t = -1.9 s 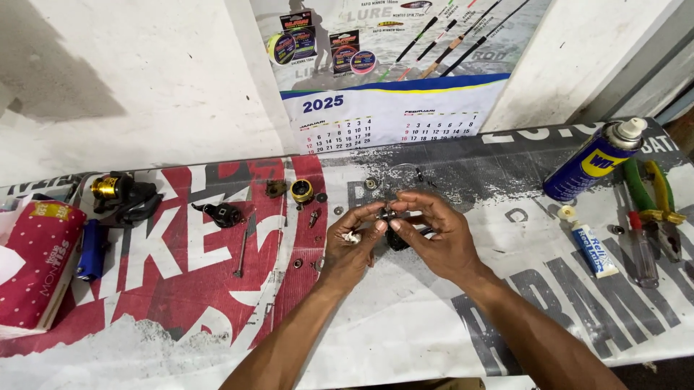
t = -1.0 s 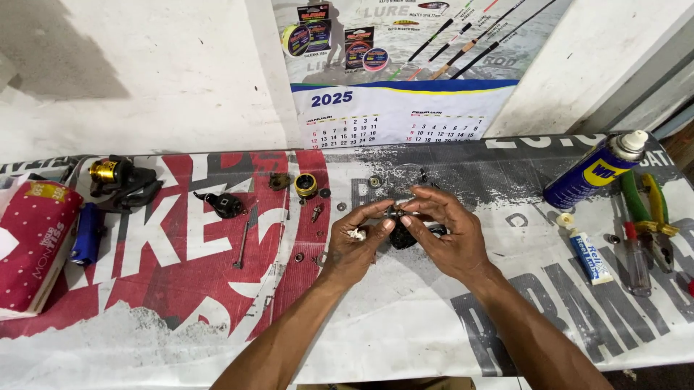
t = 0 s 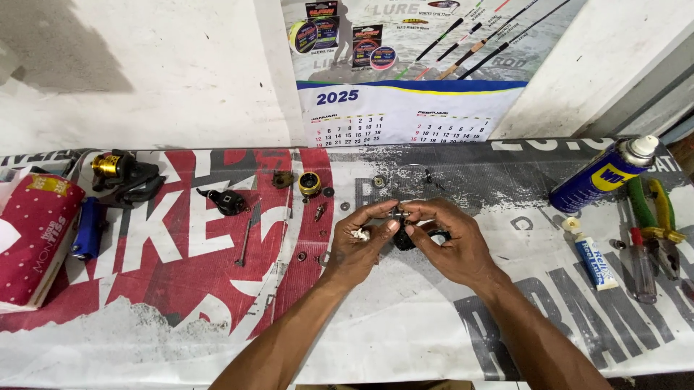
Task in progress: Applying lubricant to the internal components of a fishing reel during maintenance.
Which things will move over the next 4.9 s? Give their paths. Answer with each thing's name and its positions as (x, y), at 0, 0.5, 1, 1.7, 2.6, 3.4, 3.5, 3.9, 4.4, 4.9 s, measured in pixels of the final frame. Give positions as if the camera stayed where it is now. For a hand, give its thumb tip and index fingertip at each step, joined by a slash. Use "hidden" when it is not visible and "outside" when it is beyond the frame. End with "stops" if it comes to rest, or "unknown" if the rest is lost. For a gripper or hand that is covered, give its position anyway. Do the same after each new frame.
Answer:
metal drive gear with shaft: (400, 216) (400, 216) (397, 215) (397, 209) (386, 200) stops
crumpled white tissue wad: (361, 234) (361, 233) (360, 233) (355, 230) (347, 226) (348, 212) (348, 214) (348, 215) (348, 209) (350, 217)
left hand: (393, 223)/(393, 202) (393, 223)/(391, 203) (394, 223)/(392, 203) (390, 217)/(388, 202) (382, 207)/(375, 188) (386, 200)/(378, 176) (381, 204)/(376, 179) (385, 206)/(380, 183) (353, 221)/(380, 185) (387, 209)/(382, 188)
right hand: (410, 227)/(405, 203) (413, 226)/(408, 204) (422, 220)/(407, 214) (429, 217)/(409, 212) (412, 230)/(400, 205) (408, 196)/(400, 172) (406, 196)/(398, 171) (403, 199)/(398, 175) (401, 201)/(403, 174) (403, 203)/(405, 177)

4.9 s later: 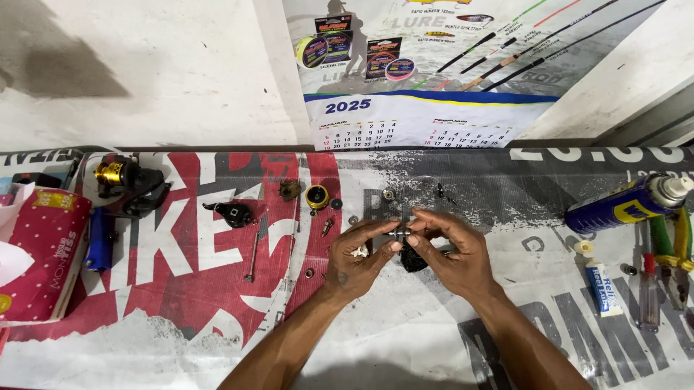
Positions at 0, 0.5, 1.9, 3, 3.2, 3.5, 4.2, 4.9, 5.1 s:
left hand: (398, 245)/(393, 222) (371, 258)/(394, 223) (396, 243)/(396, 221) (385, 243)/(389, 220) (386, 244)/(390, 219) (376, 254)/(387, 223) (397, 245)/(395, 223) (384, 258)/(396, 225) (392, 255)/(405, 235)
right hand: (414, 237)/(418, 211) (413, 236)/(418, 207) (410, 243)/(410, 224) (414, 241)/(410, 223) (415, 239)/(408, 225) (413, 241)/(409, 228) (413, 239)/(410, 229) (411, 241)/(408, 227) (408, 245)/(412, 233)

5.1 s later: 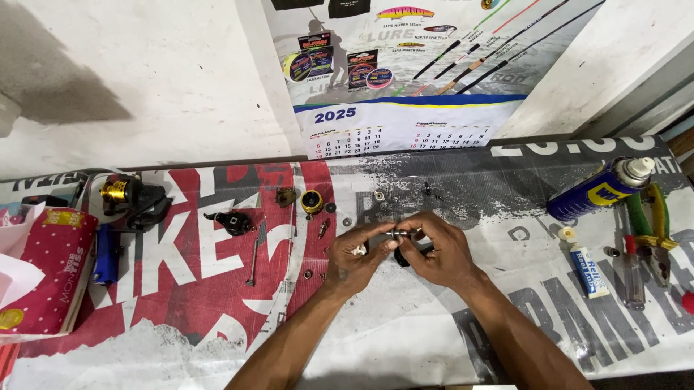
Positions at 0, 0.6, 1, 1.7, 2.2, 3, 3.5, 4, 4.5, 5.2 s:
left hand: (383, 247)/(395, 229) (399, 250)/(401, 228) (376, 251)/(397, 228) (394, 242)/(402, 235) (395, 247)/(395, 219) (388, 252)/(399, 232) (383, 237)/(392, 229) (377, 242)/(390, 236) (382, 239)/(385, 226) (378, 251)/(385, 247)
right hand: (399, 238)/(401, 227) (409, 236)/(407, 242) (406, 236)/(404, 225) (404, 243)/(397, 238) (406, 240)/(404, 234) (404, 241)/(400, 233) stops

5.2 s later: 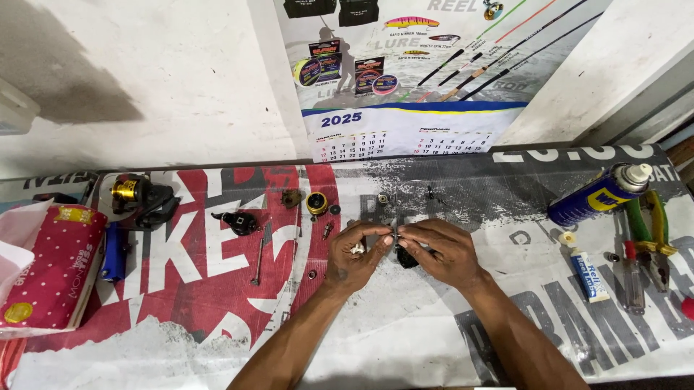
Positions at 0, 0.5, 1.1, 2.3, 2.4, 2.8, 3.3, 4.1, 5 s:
left hand: (382, 250)/(388, 247) (371, 264)/(384, 242) (389, 239)/(389, 230) (384, 234)/(383, 232) (381, 232)/(382, 231) (382, 232)/(382, 231) (373, 226)/(377, 227) (381, 231)/(382, 231) (384, 233)/(383, 232)
right hand: (408, 240)/(402, 229) (409, 242)/(403, 232) (405, 240)/(401, 232) (403, 235)/(400, 221) (397, 239)/(398, 218) (395, 240)/(394, 212) (399, 237)/(395, 218) stops

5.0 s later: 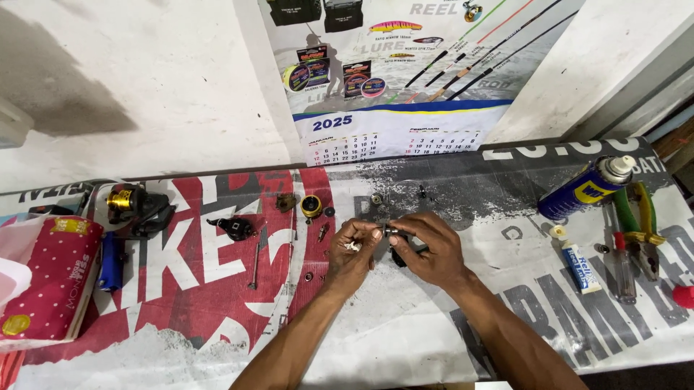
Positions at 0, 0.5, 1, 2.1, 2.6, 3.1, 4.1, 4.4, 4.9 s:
metal drive gear with shaft: (387, 231) (388, 232) (392, 233) (396, 230) (409, 225) (430, 216) (405, 234) stops
crumpled white tissue wad: (351, 246) (352, 246) (349, 247) (357, 252) (350, 246) (348, 243) (365, 251) stops
left hand: (377, 233)/(377, 231) (377, 233)/(376, 231) (375, 234)/(376, 231) (387, 238)/(385, 229) (382, 231)/(382, 224) (375, 225)/(377, 218) (391, 245)/(400, 231) (394, 238)/(392, 227) (394, 241)/(393, 225)
right hand: (392, 233)/(391, 219) (400, 236)/(391, 225) (414, 239)/(405, 228) (404, 238)/(399, 227) (416, 227)/(409, 219) (436, 217)/(428, 209) (411, 238)/(408, 225) (413, 236)/(409, 219) (408, 244)/(407, 222)

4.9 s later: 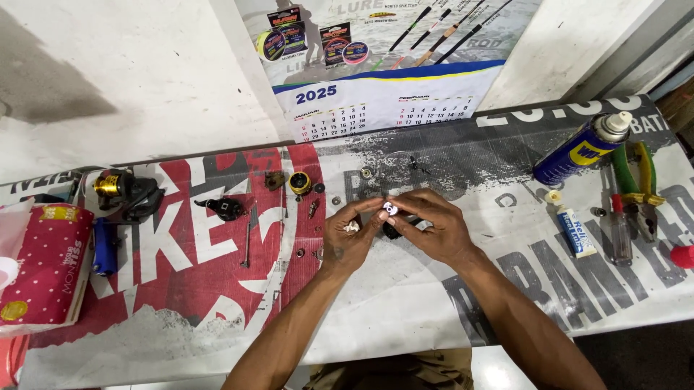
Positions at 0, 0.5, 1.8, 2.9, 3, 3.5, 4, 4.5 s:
metal drive gear with shaft: (389, 209) (415, 196) (433, 189) (399, 227) (400, 228) (397, 231) hidden hidden
black fishing reel body: (394, 229) (394, 229) (354, 195) (335, 186) (334, 187) (326, 185) (334, 191) (332, 186)
crumpled white tissue wad: (351, 226) hidden (326, 214) (311, 209) (310, 209) (300, 206) (308, 212) (310, 208)
small dark round gear: hidden hidden hidden (337, 248) (337, 248) (337, 248) (346, 240) (355, 231)
left hand: (379, 214)/(378, 199) (398, 235)/(378, 184) (363, 209)/(342, 174) (349, 199)/(320, 166) (349, 198)/(320, 165) (342, 198)/(313, 163) (347, 200)/(323, 170) (340, 197)/(330, 169)
right hand: (394, 217)/(392, 194) (414, 201)/(414, 187) (434, 197)/(432, 180) (403, 227)/(394, 219) (404, 225)/(393, 217) (397, 227)/(391, 212) (334, 252)/(326, 243) (359, 240)/(360, 230)

